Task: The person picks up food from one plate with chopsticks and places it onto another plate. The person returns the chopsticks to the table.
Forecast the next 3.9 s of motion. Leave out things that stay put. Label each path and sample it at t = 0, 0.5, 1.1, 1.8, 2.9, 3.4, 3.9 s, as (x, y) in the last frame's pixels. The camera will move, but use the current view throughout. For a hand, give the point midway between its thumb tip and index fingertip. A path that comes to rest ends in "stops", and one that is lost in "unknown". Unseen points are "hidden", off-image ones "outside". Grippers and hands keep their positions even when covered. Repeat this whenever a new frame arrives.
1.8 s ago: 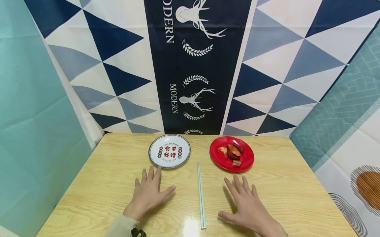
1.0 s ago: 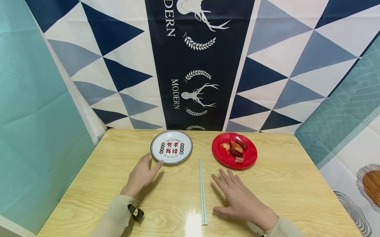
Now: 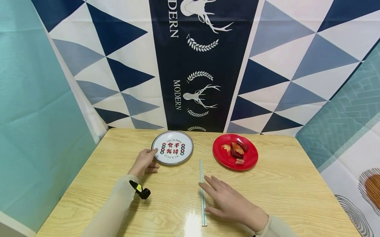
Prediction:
right hand: (208, 197) (200, 202) (198, 203) (201, 206) (206, 206) stops

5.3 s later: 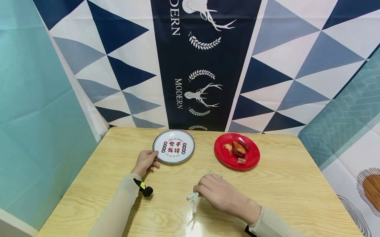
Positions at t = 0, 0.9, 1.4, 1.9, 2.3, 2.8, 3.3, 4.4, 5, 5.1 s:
pair of pale green chopsticks: (205, 188) (217, 186) (216, 185) (216, 186) (217, 187) (218, 186) (226, 184) (254, 170) (269, 165) (271, 164)
right hand: (202, 191) (224, 180) (220, 179) (220, 181) (216, 185) (217, 188) (227, 185) (253, 170) (268, 164) (271, 162)

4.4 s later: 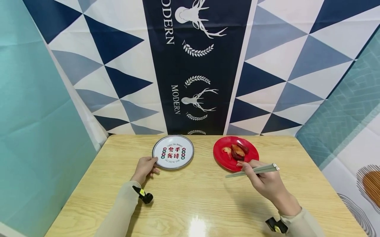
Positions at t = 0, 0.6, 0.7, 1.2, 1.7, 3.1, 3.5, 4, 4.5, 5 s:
pair of pale green chopsticks: (252, 172) (266, 167) (269, 166) (270, 164) (271, 162) (264, 164) (262, 164) (260, 164) stops
right hand: (251, 172) (266, 165) (269, 164) (271, 160) (271, 158) (264, 161) (262, 161) (260, 163) stops

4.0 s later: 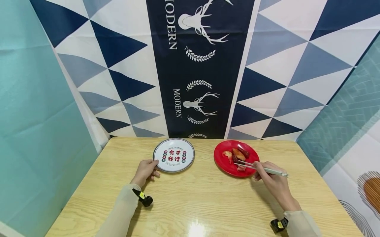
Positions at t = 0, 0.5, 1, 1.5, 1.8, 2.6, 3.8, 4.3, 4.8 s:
right hand: (261, 168) (260, 168) (259, 167) (260, 165) (261, 165) (264, 165) (263, 165) (261, 163) (258, 161)

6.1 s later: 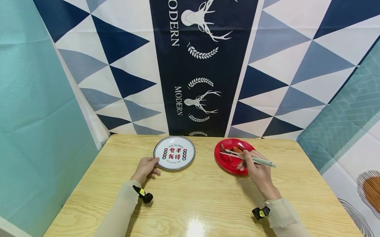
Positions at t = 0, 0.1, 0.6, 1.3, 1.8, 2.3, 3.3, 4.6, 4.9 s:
pair of pale green chopsticks: (248, 158) (247, 158) (244, 157) (238, 157) (232, 158) (226, 159) (221, 160) (213, 158) (211, 157)
dark reddish-brown meat slice: (224, 149) (223, 149) (220, 148) (214, 148) (208, 149) (202, 152) (198, 153) (192, 151) (191, 151)
right hand: (247, 155) (247, 154) (244, 154) (238, 155) (231, 155) (225, 157) (220, 158) (213, 156) (211, 155)

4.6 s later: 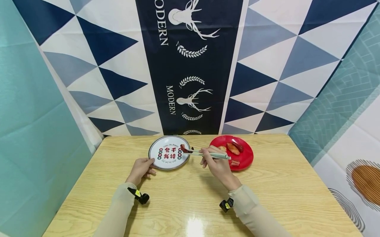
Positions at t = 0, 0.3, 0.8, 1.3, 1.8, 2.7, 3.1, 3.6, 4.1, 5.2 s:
pair of pale green chopsticks: (207, 155) (205, 154) (201, 155) (198, 156) (195, 157) (191, 159) (189, 160) stops
dark reddish-brown meat slice: (185, 149) (184, 150) (181, 151) (179, 153) (177, 155) (175, 157) (172, 157) (171, 157) stops
right hand: (206, 153) (205, 152) (201, 153) (199, 155) (195, 156) (191, 159) (189, 160) stops

